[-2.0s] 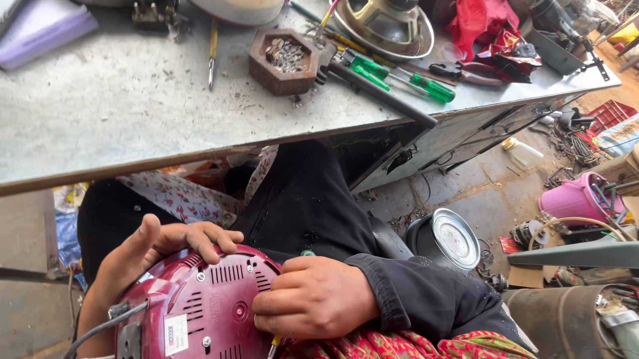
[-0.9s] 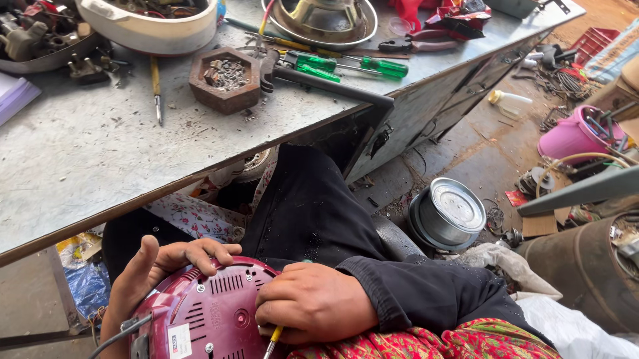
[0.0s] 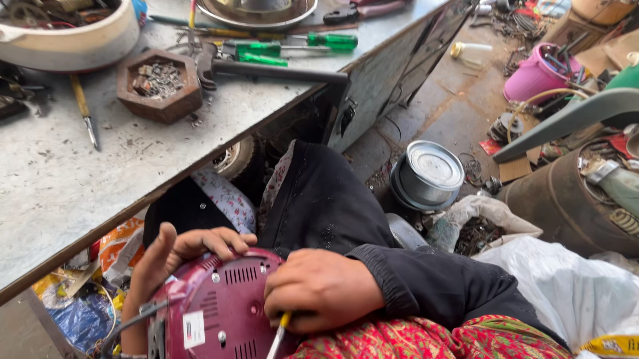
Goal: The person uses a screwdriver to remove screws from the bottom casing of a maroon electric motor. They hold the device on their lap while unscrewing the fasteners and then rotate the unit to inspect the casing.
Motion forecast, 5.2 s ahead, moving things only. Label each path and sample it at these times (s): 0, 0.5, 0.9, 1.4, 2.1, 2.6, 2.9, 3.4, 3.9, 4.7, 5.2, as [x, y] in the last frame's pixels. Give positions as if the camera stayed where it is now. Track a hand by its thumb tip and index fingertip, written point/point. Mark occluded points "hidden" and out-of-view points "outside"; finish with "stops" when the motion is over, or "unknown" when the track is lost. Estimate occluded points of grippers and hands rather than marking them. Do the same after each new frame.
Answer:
maroon electric motor unit with cord: [222, 309] [242, 306] [250, 309] [257, 309] [271, 267] [137, 142] [95, 148] [82, 118] [46, 119] [67, 97] [44, 103]
small green-handled screwdriver with yellow collar: [286, 319] [315, 330] [327, 284] [357, 242] [338, 264] [256, 190] [196, 136] [170, 83] [76, 69] [137, 65] [175, 127]
left hand: [162, 218]/[226, 258] [198, 201]/[265, 232] [194, 197]/[265, 221] [196, 199]/[264, 214] [196, 204]/[242, 210] outside [92, 168]/outside [17, 122]/outside [18, 133]/outside [18, 88]/outside outside
right hand: [290, 328]/[275, 317] [315, 324]/[299, 315] [321, 298]/[300, 282] [348, 257]/[335, 238] [329, 311]/[316, 253] [251, 76]/[230, 73] [189, 164]/[162, 110] [142, 94]/[123, 62] [51, 122]/outside [115, 124]/[81, 25] [197, 150]/[156, 122]

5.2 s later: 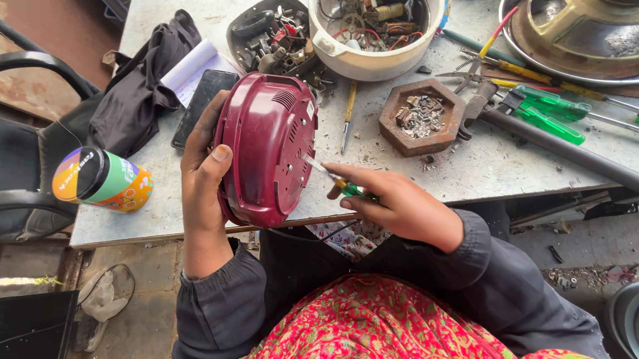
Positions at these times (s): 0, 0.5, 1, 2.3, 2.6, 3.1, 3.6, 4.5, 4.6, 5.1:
maroon electric motor unit with cord: [266, 150] [290, 165] [270, 163] [266, 169] [268, 160] [265, 161] [261, 148] [260, 157] [260, 148] [258, 151]
small green-handled screwdriver with yellow collar: [342, 184] [354, 163] [366, 140] stops
left hand: [225, 150]/[223, 99] [262, 152]/[256, 105] [250, 170]/[232, 111] [236, 136]/[240, 90] [248, 106]/[243, 83] [235, 105]/[220, 82] [298, 220]/[201, 127] [278, 177]/[208, 74] [277, 172]/[205, 70] [278, 179]/[203, 80]
right hand: [351, 204]/[331, 168] [290, 150]/[272, 130] [279, 168]/[266, 139] [283, 189]/[251, 104] [288, 151]/[288, 77] [322, 211]/[317, 147] [285, 216]/[300, 113] [257, 158]/[227, 76] [260, 149]/[234, 71] [252, 162]/[226, 70]

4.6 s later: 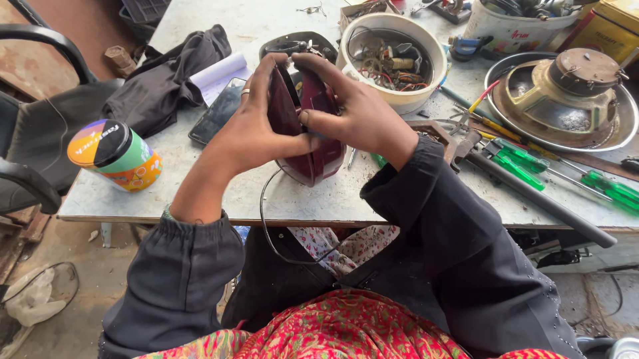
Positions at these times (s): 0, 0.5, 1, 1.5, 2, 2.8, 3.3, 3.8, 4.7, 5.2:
maroon electric motor unit with cord: [305, 125] [304, 125] [292, 112] [283, 106] [321, 97] [319, 124] [322, 116] [318, 119] [322, 137] [322, 136]
left hand: [313, 148]/[275, 52] [313, 154]/[272, 58] [273, 152]/[254, 52] [256, 146]/[234, 48] [327, 127]/[281, 47] [300, 123]/[280, 78] [319, 122]/[292, 83] [324, 99]/[320, 69] [308, 102]/[313, 80] [296, 97]/[296, 74]
right hand: [308, 123]/[301, 56] [302, 130]/[298, 53] [315, 162]/[314, 81] [318, 176]/[311, 110] [339, 155]/[354, 95] [347, 125]/[345, 98] [346, 99]/[338, 70] [334, 116]/[329, 84] [331, 106]/[328, 74] [338, 98]/[329, 70]

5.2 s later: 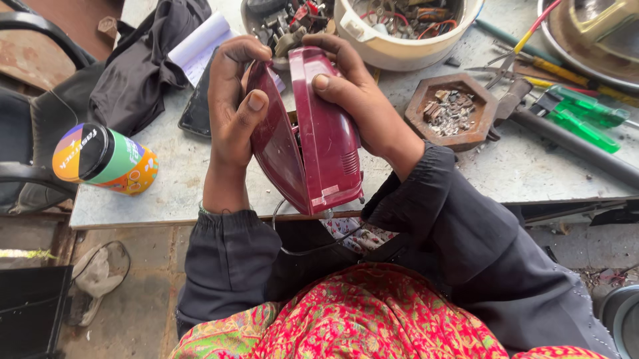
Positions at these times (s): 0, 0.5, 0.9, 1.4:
maroon electric motor unit with cord: [308, 135] [296, 118] [299, 119] [298, 125]
left hand: [258, 98]/[261, 57] [252, 97]/[236, 51] [246, 112]/[244, 73] [285, 127]/[255, 55]
right hand: [320, 81]/[306, 40] [339, 134]/[333, 95] [338, 145]/[335, 103] [330, 168]/[339, 115]

